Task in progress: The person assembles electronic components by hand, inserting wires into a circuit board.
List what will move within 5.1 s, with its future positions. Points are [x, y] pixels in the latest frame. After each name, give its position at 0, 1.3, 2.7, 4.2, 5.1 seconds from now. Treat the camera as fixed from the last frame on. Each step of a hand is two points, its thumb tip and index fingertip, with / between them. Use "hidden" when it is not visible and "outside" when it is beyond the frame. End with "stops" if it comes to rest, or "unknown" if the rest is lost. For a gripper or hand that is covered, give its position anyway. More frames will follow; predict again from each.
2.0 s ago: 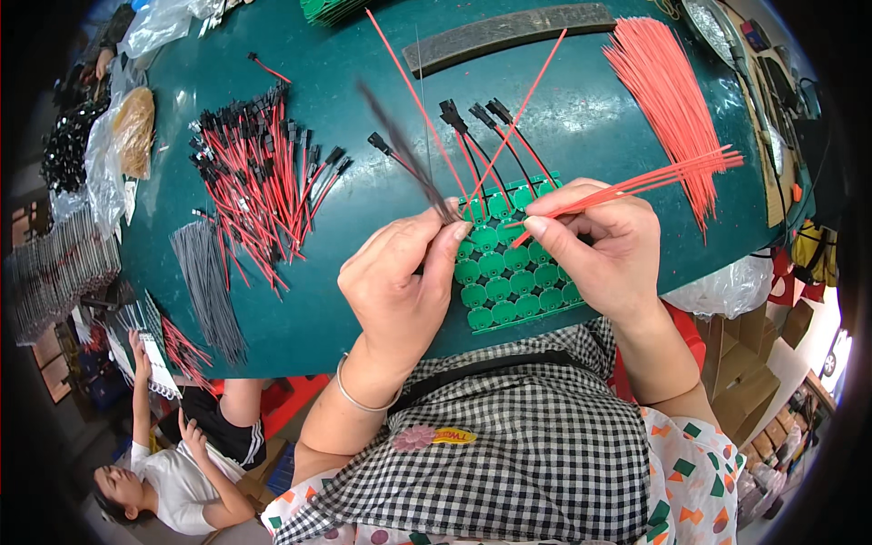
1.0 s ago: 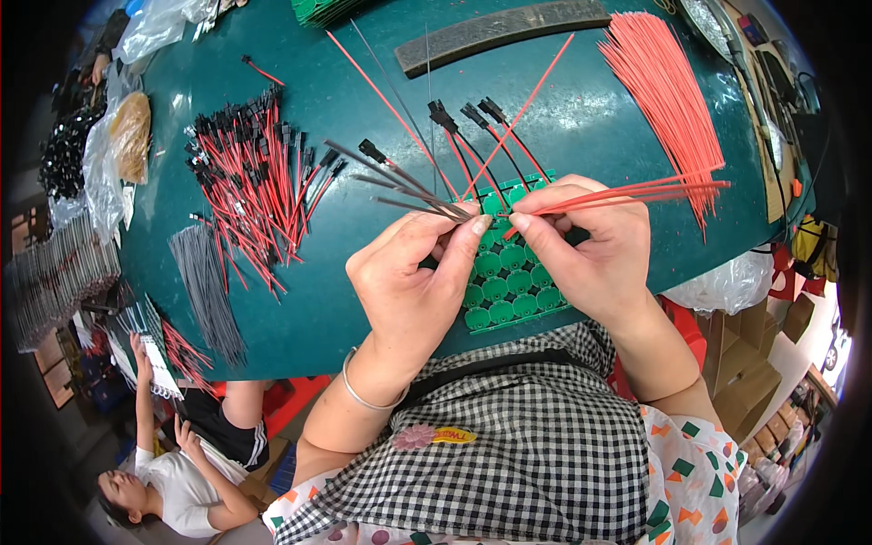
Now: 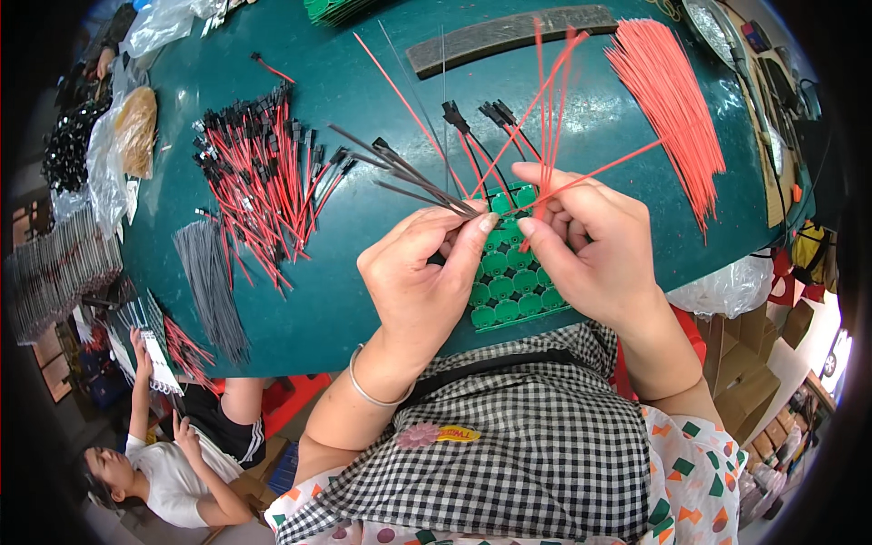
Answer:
bunch of thin red wires: [552, 129] [614, 142] [618, 131] [593, 136] [662, 201]
bunch of thin black wires: [411, 178] [455, 144] [482, 137] [462, 160] [456, 140]
left hand: [484, 217]/[474, 216] [485, 217]/[477, 206] [512, 210]/[501, 202] [508, 213]/[499, 209] [534, 209]/[523, 205]
right hand: [533, 225]/[538, 209] [547, 207]/[549, 198] [568, 202]/[570, 193] [549, 206]/[543, 178] [574, 192]/[575, 182]

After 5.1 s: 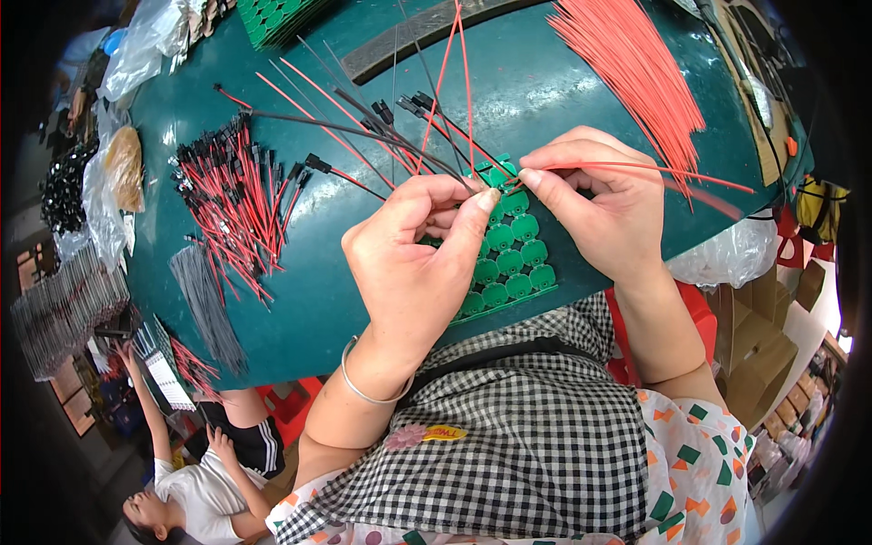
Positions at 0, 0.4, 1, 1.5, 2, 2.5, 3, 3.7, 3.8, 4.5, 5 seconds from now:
bunch of thin red wires: [629, 169] [629, 159] [630, 159] [622, 150] [564, 101] [628, 118] [608, 97] [526, 140] [525, 146] [351, 142] [351, 142]
bunch of thin black wires: [395, 139] [395, 129] [396, 142] [390, 137] [478, 108] [315, 237] [349, 238] [329, 188] [346, 208] [347, 203] [367, 191]
left hand: [486, 196]/[473, 194] [488, 198]/[473, 194] [484, 197]/[472, 193] [484, 194]/[471, 188] [483, 185]/[469, 151] [382, 254]/[379, 244] [392, 256]/[389, 246] [404, 246]/[401, 237] [404, 247]/[400, 239] [407, 247]/[405, 240] [419, 243]/[408, 241]
right hand: [530, 172]/[528, 162] [530, 175]/[528, 165] [534, 172]/[532, 161] [526, 176]/[527, 166] [525, 176]/[511, 106] [565, 163]/[614, 56] [579, 149]/[590, 44] [444, 237]/[450, 228] [441, 239]/[447, 230] [458, 233]/[438, 209] [491, 208]/[493, 203]

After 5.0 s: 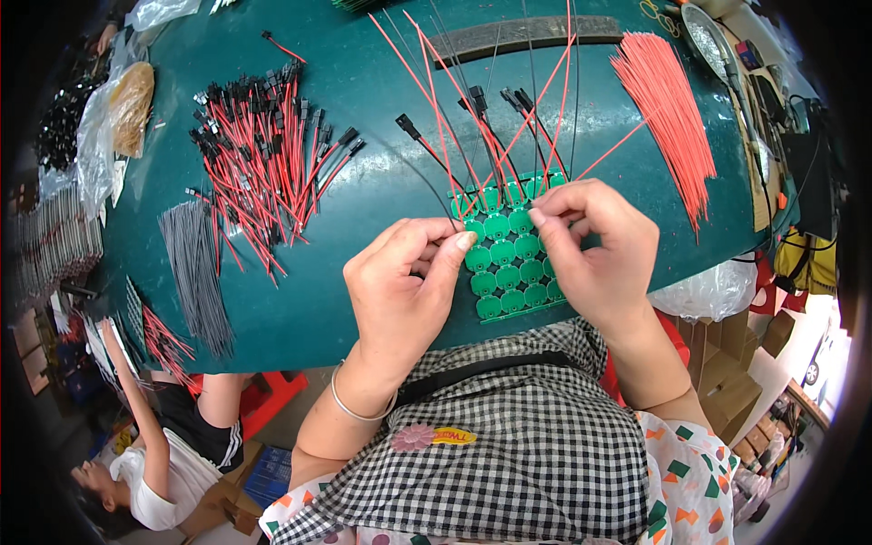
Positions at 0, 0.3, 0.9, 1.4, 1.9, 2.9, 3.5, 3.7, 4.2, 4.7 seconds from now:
bunch of thin black wires: [420, 174] [408, 154] hidden hidden hidden hidden hidden hidden hidden hidden
bunch of thin red wires: hidden hidden hidden hidden hidden [712, 194] [615, 182] [611, 184] [614, 189] [554, 140]
bunch of thin black wires: hidden hidden hidden hidden hidden [312, 257] [414, 179] stops
left hand: [464, 237]/[453, 233] [462, 234]/[449, 232] [481, 285]/[476, 253] [177, 297]/[175, 305] [212, 285]/[202, 299] [355, 272]/[358, 262] [480, 234]/[466, 232] [475, 232]/[464, 227] stops
right hand: [541, 213]/[547, 207] [510, 211]/[525, 212] [514, 282]/[536, 285] [668, 157]/[683, 150] [690, 153]/[688, 146] [646, 201]/[645, 196] [520, 230]/[519, 216] [518, 230]/[519, 219] [521, 230]/[522, 219] [513, 231]/[503, 193]

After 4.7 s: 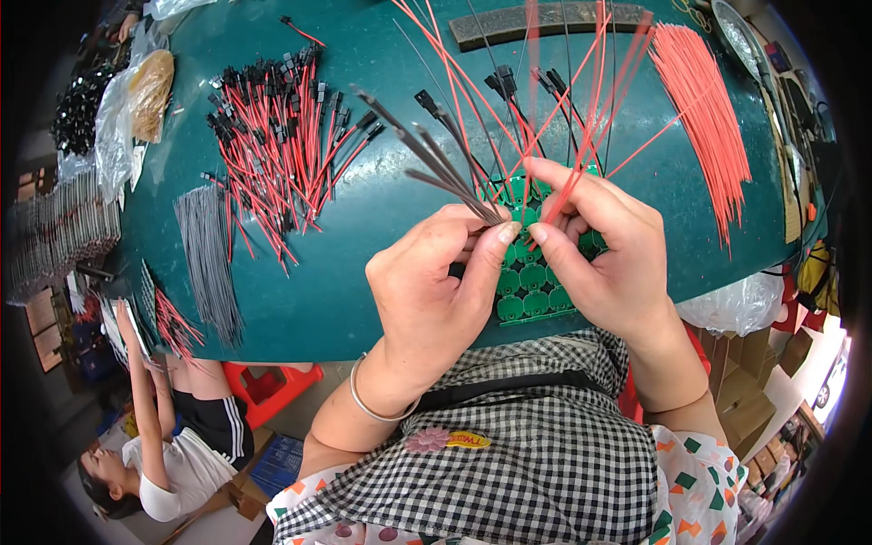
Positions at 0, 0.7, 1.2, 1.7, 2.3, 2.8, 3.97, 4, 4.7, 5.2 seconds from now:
bunch of thin red wires: [589, 129] [667, 196] [664, 188] [636, 156] [684, 199] [684, 197] [682, 193] [684, 195] [680, 186] [701, 185]
bunch of thin black wires: [439, 163] [449, 144] [448, 148] [491, 137] [468, 160] [450, 169] [525, 126] [528, 125] [490, 145] [555, 120]
left hand: [501, 228]/[494, 214] [528, 225]/[523, 211] [532, 224]/[526, 209] [533, 223]/[528, 208] [534, 219]/[526, 206] [534, 219]/[531, 206] [522, 218]/[520, 187] [525, 219]/[521, 193] [556, 219]/[553, 206] [550, 217]/[550, 192]
right hand: [542, 226]/[532, 185] [574, 224]/[575, 214] [570, 223]/[569, 214] [579, 227]/[578, 193] [592, 229]/[592, 215] [592, 229]/[592, 219] [595, 219]/[595, 207] [595, 219]/[596, 207] [588, 219]/[588, 203] [613, 216]/[622, 157]

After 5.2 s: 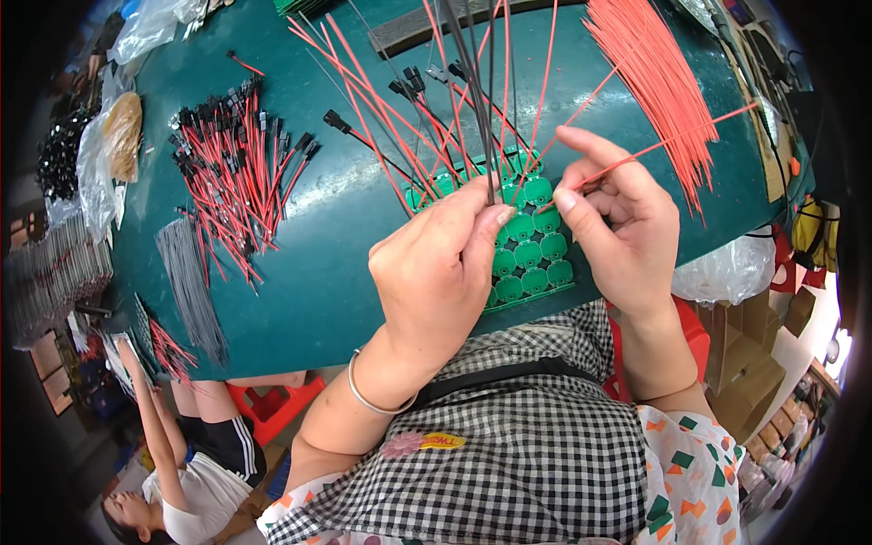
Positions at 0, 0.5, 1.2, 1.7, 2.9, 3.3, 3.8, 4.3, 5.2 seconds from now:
bunch of thin red wires: [651, 150] [652, 127] [633, 118] [646, 132] [548, 65] hidden hidden hidden hidden
bunch of thin black wires: [481, 109] [506, 93] [414, 133] [443, 147] [436, 94] hidden hidden hidden hidden
red-black wire with black connector: hidden hidden hidden hidden hidden hidden hidden [474, 303] [504, 251]
left hand: [491, 207]/[485, 182] [521, 201]/[518, 199] [516, 197]/[512, 187] [516, 195]/[512, 188] [436, 201]/[422, 165] [192, 328]/[185, 325] [293, 192]/[278, 192] [449, 331]/[434, 325] [325, 264]/[311, 271]
right hand: [557, 197]/[558, 135] [564, 185]/[562, 140] [553, 190]/[547, 148] [556, 190]/[546, 147] [562, 182]/[546, 151] [589, 178]/[580, 152] [577, 248]/[569, 235] [476, 311]/[457, 299] [488, 235]/[480, 229]

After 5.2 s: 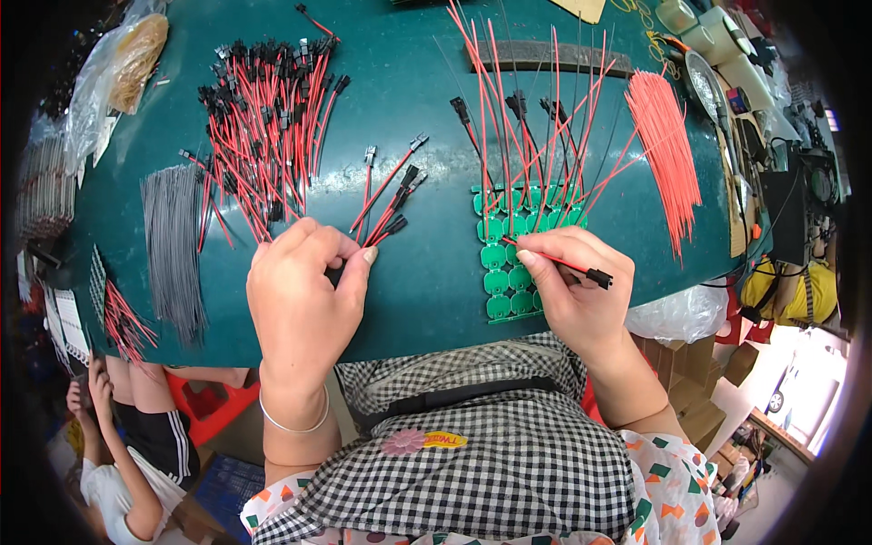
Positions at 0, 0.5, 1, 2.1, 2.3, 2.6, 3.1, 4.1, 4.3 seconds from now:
red-black wire with black connector: [559, 262] [549, 263] [545, 226] [536, 245] [541, 237] [482, 167] stops
red-black wire with black connector: [379, 236] [317, 196] [172, 285] [252, 265] [279, 262] [419, 242] [571, 268] [580, 249] [579, 249]
red-black wire with black connector: [390, 207] [390, 207] [390, 207] [390, 207] [390, 207] [390, 207] [390, 207] [357, 202] [308, 192]
left hand: [355, 251]/[341, 255] [315, 232]/[308, 241] [225, 290]/[207, 252] [297, 280]/[287, 251] [317, 280]/[309, 255] [418, 289]/[414, 265] [507, 313]/[504, 306] [332, 260]/[320, 266] [296, 258]/[293, 262]
right hand: [528, 250]/[526, 242] [520, 252]/[526, 248] [512, 232]/[526, 232] [526, 233]/[526, 226] [516, 232]/[524, 230] [498, 220]/[518, 220] [540, 293]/[534, 286] [548, 242]/[551, 237] [549, 242]/[550, 235]

